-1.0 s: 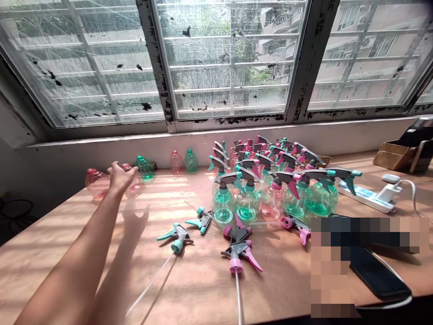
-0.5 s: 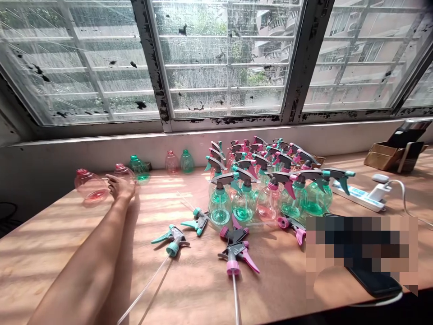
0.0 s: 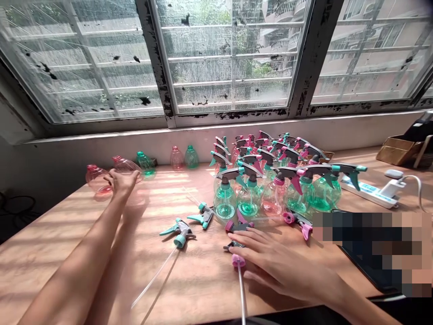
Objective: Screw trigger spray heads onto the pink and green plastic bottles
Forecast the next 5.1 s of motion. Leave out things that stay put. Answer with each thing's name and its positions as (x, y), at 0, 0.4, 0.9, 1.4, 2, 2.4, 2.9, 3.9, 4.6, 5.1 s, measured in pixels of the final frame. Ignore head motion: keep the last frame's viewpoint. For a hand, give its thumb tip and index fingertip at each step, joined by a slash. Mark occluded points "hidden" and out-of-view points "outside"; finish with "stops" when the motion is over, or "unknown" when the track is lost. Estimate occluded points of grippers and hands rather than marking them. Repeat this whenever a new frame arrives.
clear pink plastic bottle: (127, 172) (142, 149) (197, 263) (207, 268) (215, 272) (218, 271) stops
pink and grey trigger spray head: (239, 255) (249, 259) (305, 223) (286, 233) (267, 262) (268, 266) (269, 267) (267, 268) (268, 265) (266, 265)
left hand: (146, 167)/(142, 161) (156, 156)/(129, 135) (196, 297)/(191, 229) (212, 306)/(196, 242) (217, 305)/(204, 241) (212, 289)/(200, 237) (221, 298)/(191, 233) (216, 292)/(188, 234) (215, 285)/(193, 237) (217, 293)/(192, 238)
right hand: (244, 271)/(225, 251) (247, 280)/(233, 255) (292, 228)/(294, 206) (272, 241)/(274, 220) (247, 271)/(249, 257) (247, 277)/(250, 264) (249, 275)/(251, 267) (245, 277)/(248, 265) (250, 269)/(251, 265) (248, 271)/(249, 262)

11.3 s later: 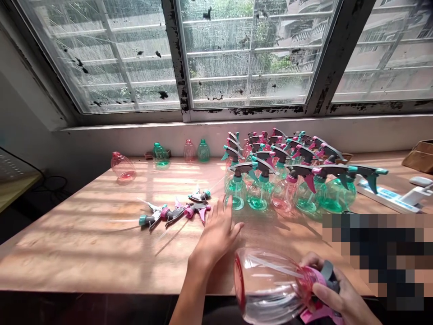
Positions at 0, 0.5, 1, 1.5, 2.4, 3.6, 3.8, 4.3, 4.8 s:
clear pink plastic bottle: (269, 287) (240, 244) (233, 245) (234, 244) (231, 246) stops
pink and grey trigger spray head: (322, 283) (291, 257) (278, 251) (278, 252) (278, 257) stops
left hand: (243, 224)/(234, 197) (228, 257)/(223, 224) (228, 264)/(210, 218) (231, 265)/(209, 216) (230, 265)/(214, 218) (230, 267)/(214, 218) stops
right hand: (311, 283)/(303, 273) (273, 253)/(273, 249) (262, 249)/(262, 246) (262, 249)/(262, 246) (262, 256)/(261, 251) stops

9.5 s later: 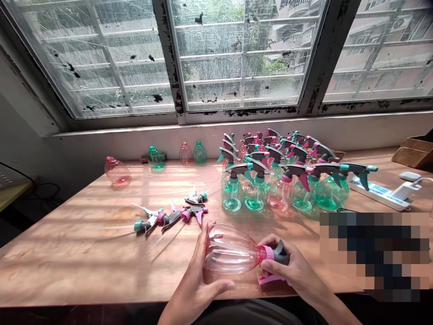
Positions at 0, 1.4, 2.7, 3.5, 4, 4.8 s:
left hand: (229, 276)/(206, 223) (228, 271)/(207, 223) (228, 268)/(207, 222) (231, 273)/(208, 222) (230, 278)/(207, 224) (225, 268)/(207, 223)

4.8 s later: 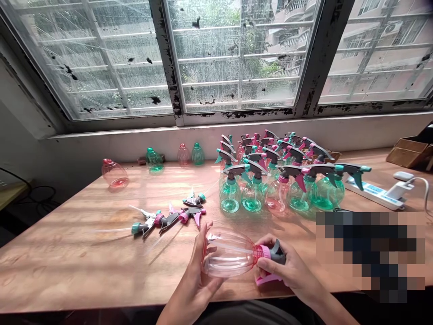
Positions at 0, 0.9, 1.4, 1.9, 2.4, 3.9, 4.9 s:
left hand: (223, 270)/(205, 225) (227, 274)/(205, 225) (226, 274)/(204, 225) (223, 271)/(205, 225) (224, 274)/(205, 226) (225, 275)/(204, 225) (227, 279)/(203, 226)

